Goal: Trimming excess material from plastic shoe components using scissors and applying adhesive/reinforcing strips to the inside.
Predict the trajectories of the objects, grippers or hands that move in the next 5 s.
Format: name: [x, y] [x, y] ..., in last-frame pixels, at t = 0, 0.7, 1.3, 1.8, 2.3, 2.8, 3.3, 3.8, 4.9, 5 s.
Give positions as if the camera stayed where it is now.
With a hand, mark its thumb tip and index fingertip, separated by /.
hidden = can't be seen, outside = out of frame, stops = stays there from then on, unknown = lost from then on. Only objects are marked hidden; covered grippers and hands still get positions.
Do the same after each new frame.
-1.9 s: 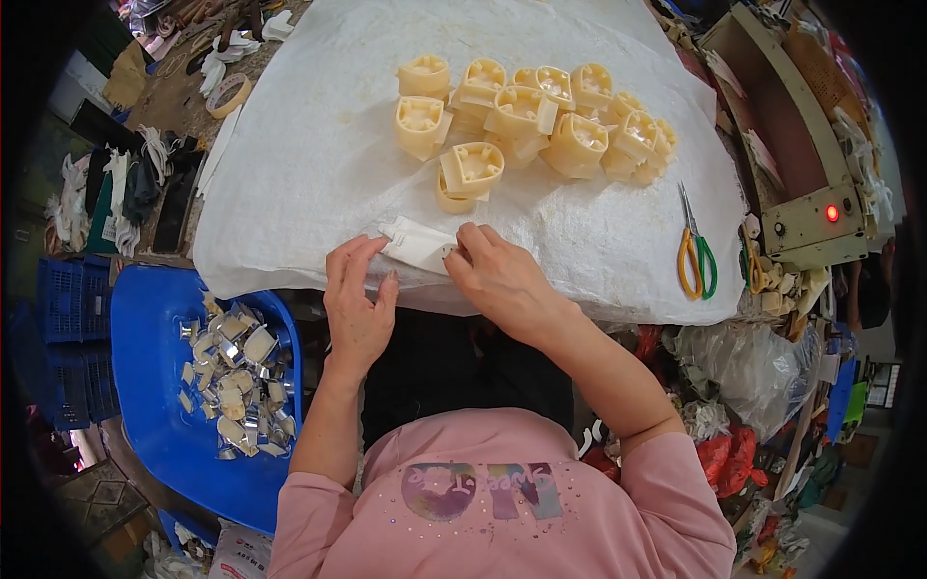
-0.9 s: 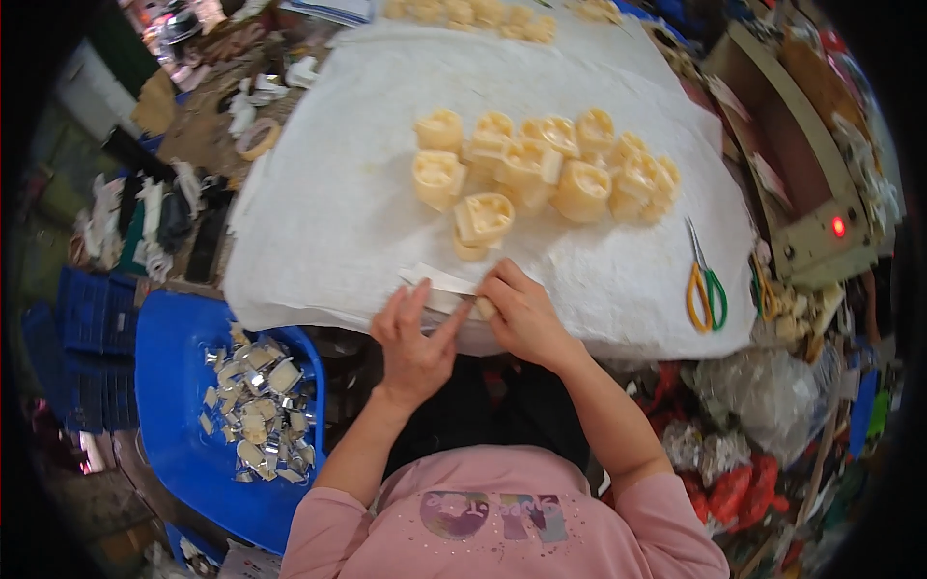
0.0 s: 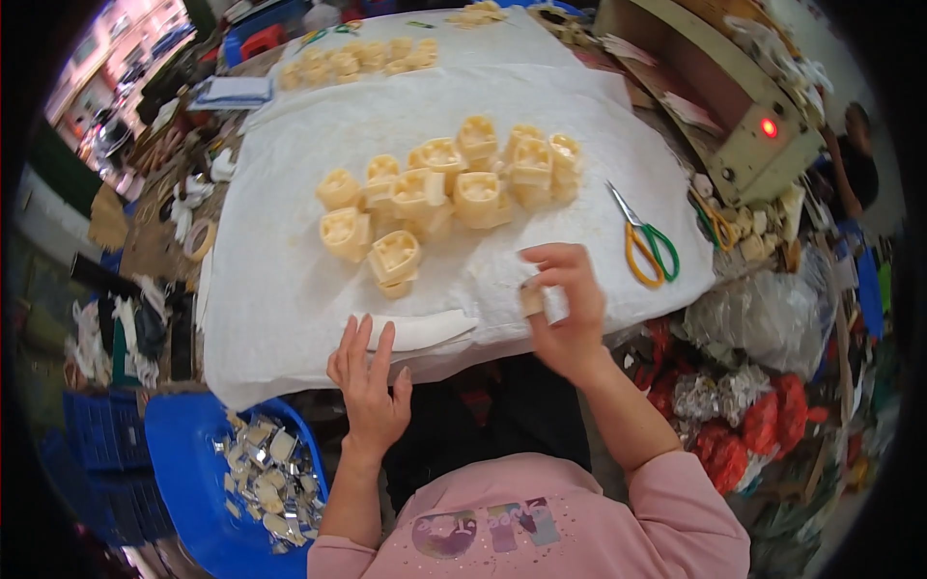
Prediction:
white strip with silver face: [416, 331] [429, 318] [425, 326] [441, 347] [447, 355] [441, 363] [456, 359] [478, 361] [478, 383] [479, 386]
cream plastic shoe heel: [530, 164] [528, 161] [553, 255] [487, 367] [496, 371] [482, 372] [478, 372] [488, 368] [486, 392] [489, 387]
left hand: [406, 370]/[401, 332] [409, 316]/[439, 301] [408, 327]/[437, 304] [438, 348]/[465, 318] [448, 358]/[478, 327] [436, 364]/[467, 336] [429, 363]/[445, 351] [455, 366]/[468, 356] [482, 384]/[505, 380] [475, 379]/[493, 364]
right hand: [524, 291]/[534, 286] [549, 188]/[535, 152] [562, 270]/[571, 230] [497, 366]/[506, 354] [505, 366]/[513, 357] [496, 372]/[495, 360] [498, 388]/[484, 374] [509, 390]/[497, 381] [516, 407]/[488, 396] [514, 400]/[492, 388]

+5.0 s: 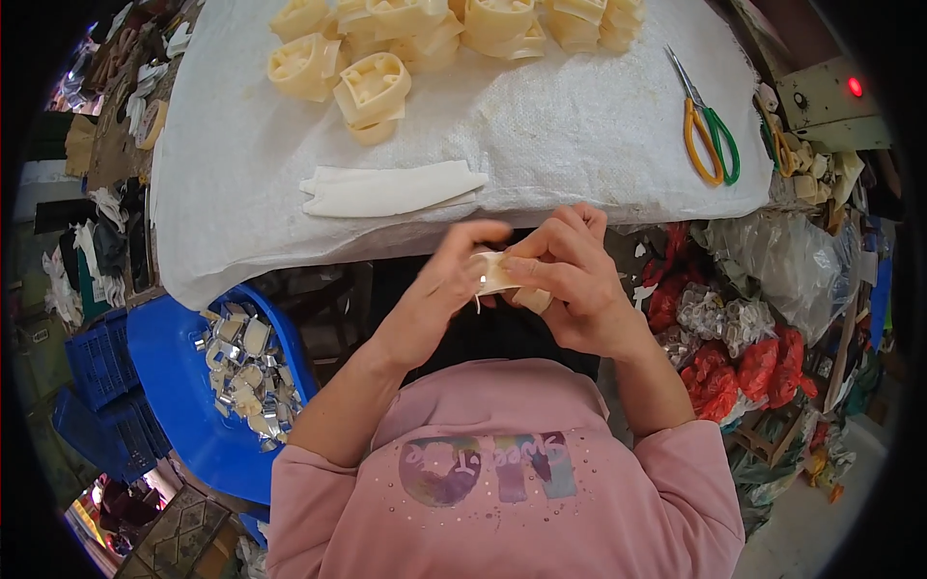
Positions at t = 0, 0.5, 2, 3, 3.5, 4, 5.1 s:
white strip with silver face: [482, 269] [475, 255] [483, 283] [477, 260] [492, 231] [517, 263] [517, 270]
cream plastic shoe heel: [497, 274] [492, 263] [506, 294] [496, 276] [474, 268] [505, 286] [518, 300]
left hand: [478, 262]/[503, 238] [466, 278]/[459, 263] [480, 292]/[482, 273] [497, 301]/[493, 291] [469, 282]/[464, 290] [497, 321]/[496, 309] [492, 312]/[507, 326]
right hand: [527, 292]/[501, 276] [517, 284]/[500, 264] [532, 302]/[505, 279] [523, 292]/[499, 282] [555, 274]/[557, 234] [568, 283]/[540, 266] [519, 318]/[493, 247]

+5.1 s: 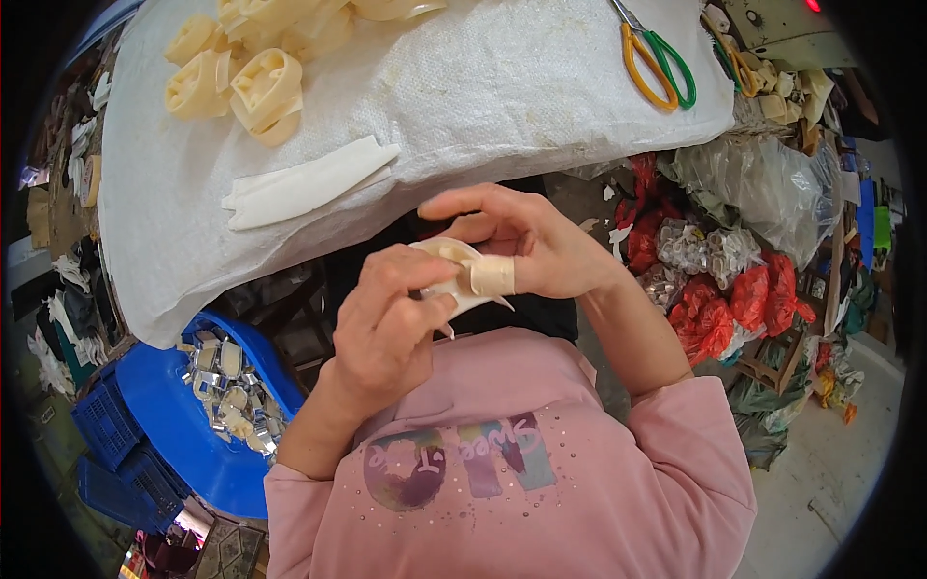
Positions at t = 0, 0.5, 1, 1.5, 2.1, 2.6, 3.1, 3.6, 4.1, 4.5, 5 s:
white strip with silver face: [449, 243] [406, 254] [412, 250] [481, 242] [442, 257] [432, 257] [442, 212] [424, 223] [425, 234] [428, 233] [412, 222]
cream plastic shoe heel: [456, 275] [446, 260] [451, 259] [458, 267] [474, 274] [462, 261] [455, 254] [433, 264] [429, 275] [433, 277] [447, 284]
left hand: [432, 293]/[444, 309] [428, 259]/[412, 239] [434, 256]/[423, 239] [444, 260]/[430, 251] [453, 260]/[442, 257] [441, 255]/[437, 255] [440, 299]/[452, 296] [406, 253]/[431, 189] [387, 232]/[432, 200] [344, 247]/[434, 192] [402, 230]/[410, 183]
right hand: [461, 296]/[422, 222] [469, 248]/[456, 219] [465, 240]/[466, 218] [498, 190]/[488, 198] [481, 243]/[486, 235] [472, 244]/[480, 234] [476, 292]/[448, 169] [440, 299]/[433, 205] [444, 310]/[428, 207] [463, 214]/[427, 208] [432, 258]/[409, 243]

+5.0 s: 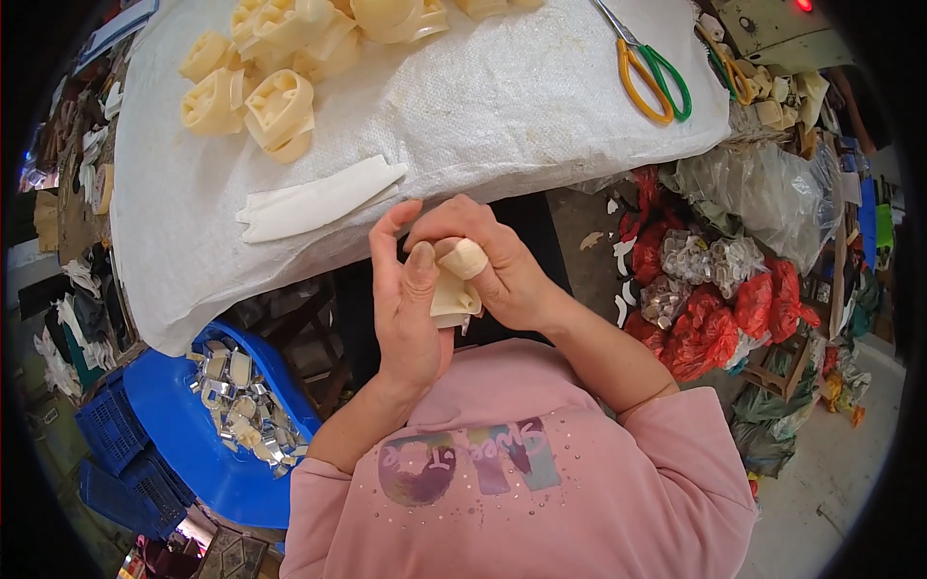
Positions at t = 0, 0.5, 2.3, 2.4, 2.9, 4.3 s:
white strip with silver face: [419, 236] [404, 225] [449, 229] [449, 230] [455, 306] [364, 234]
cream plastic shoe heel: [452, 294] [415, 266] [449, 261] [451, 263] [455, 272] [399, 237]
left hand: [410, 243]/[416, 199] [357, 235]/[401, 212] [442, 282]/[433, 218] [444, 284]/[436, 219] [460, 284]/[429, 233] [412, 271]/[395, 178]
right hand: [438, 270]/[416, 255] [454, 256]/[408, 209] [461, 211]/[453, 216] [460, 216]/[454, 219] [479, 228]/[445, 227] [484, 229]/[480, 167]

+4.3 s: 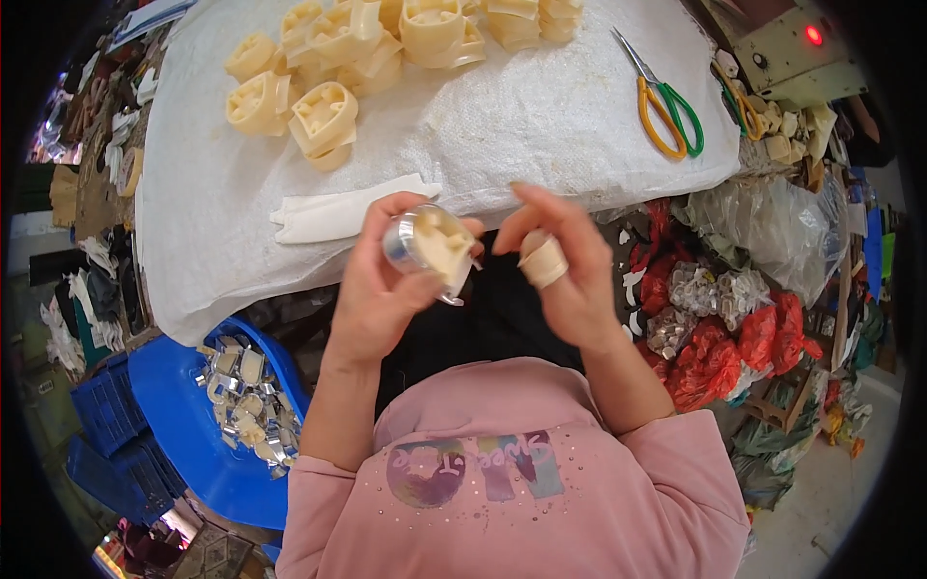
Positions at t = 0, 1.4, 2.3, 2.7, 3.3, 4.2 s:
white strip with silver face: [401, 243] [411, 243] [411, 266] [411, 276] [390, 284] [396, 283]
cream plastic shoe heel: [433, 249] [450, 237] [443, 247] [440, 251] [423, 256] [428, 258]
scissors with yellow and green handles: [658, 93] [632, 221] [563, 309] [561, 311] [605, 286] [613, 277]
left hand: [445, 281]/[432, 195] [468, 271]/[433, 199] unknown
right hand: [511, 248]/[511, 191] [597, 264]/[621, 180] [542, 355]/[522, 300] [542, 356]/[523, 302] [600, 322]/[581, 265] [618, 301]/[590, 259]

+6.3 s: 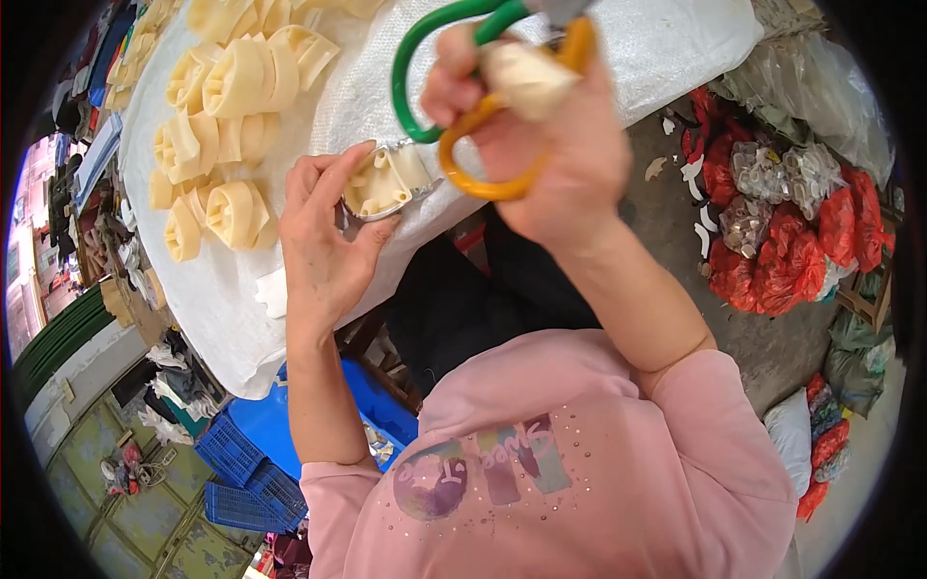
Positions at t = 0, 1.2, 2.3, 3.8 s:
white strip with silver face: [359, 216] [357, 214] [377, 208] hidden
cream plastic shoe heel: [385, 181] [386, 179] [395, 173] [316, 434]
scissors with yellow and green handles: [529, 51] [461, 56] [478, 99] outside
left hand: [383, 222]/[371, 149] [391, 221]/[374, 151] [396, 216]/[378, 143] [325, 427]/[306, 440]
right hand: [493, 85]/[469, 2] [432, 92]/[409, 39] [462, 124]/[423, 53] outside

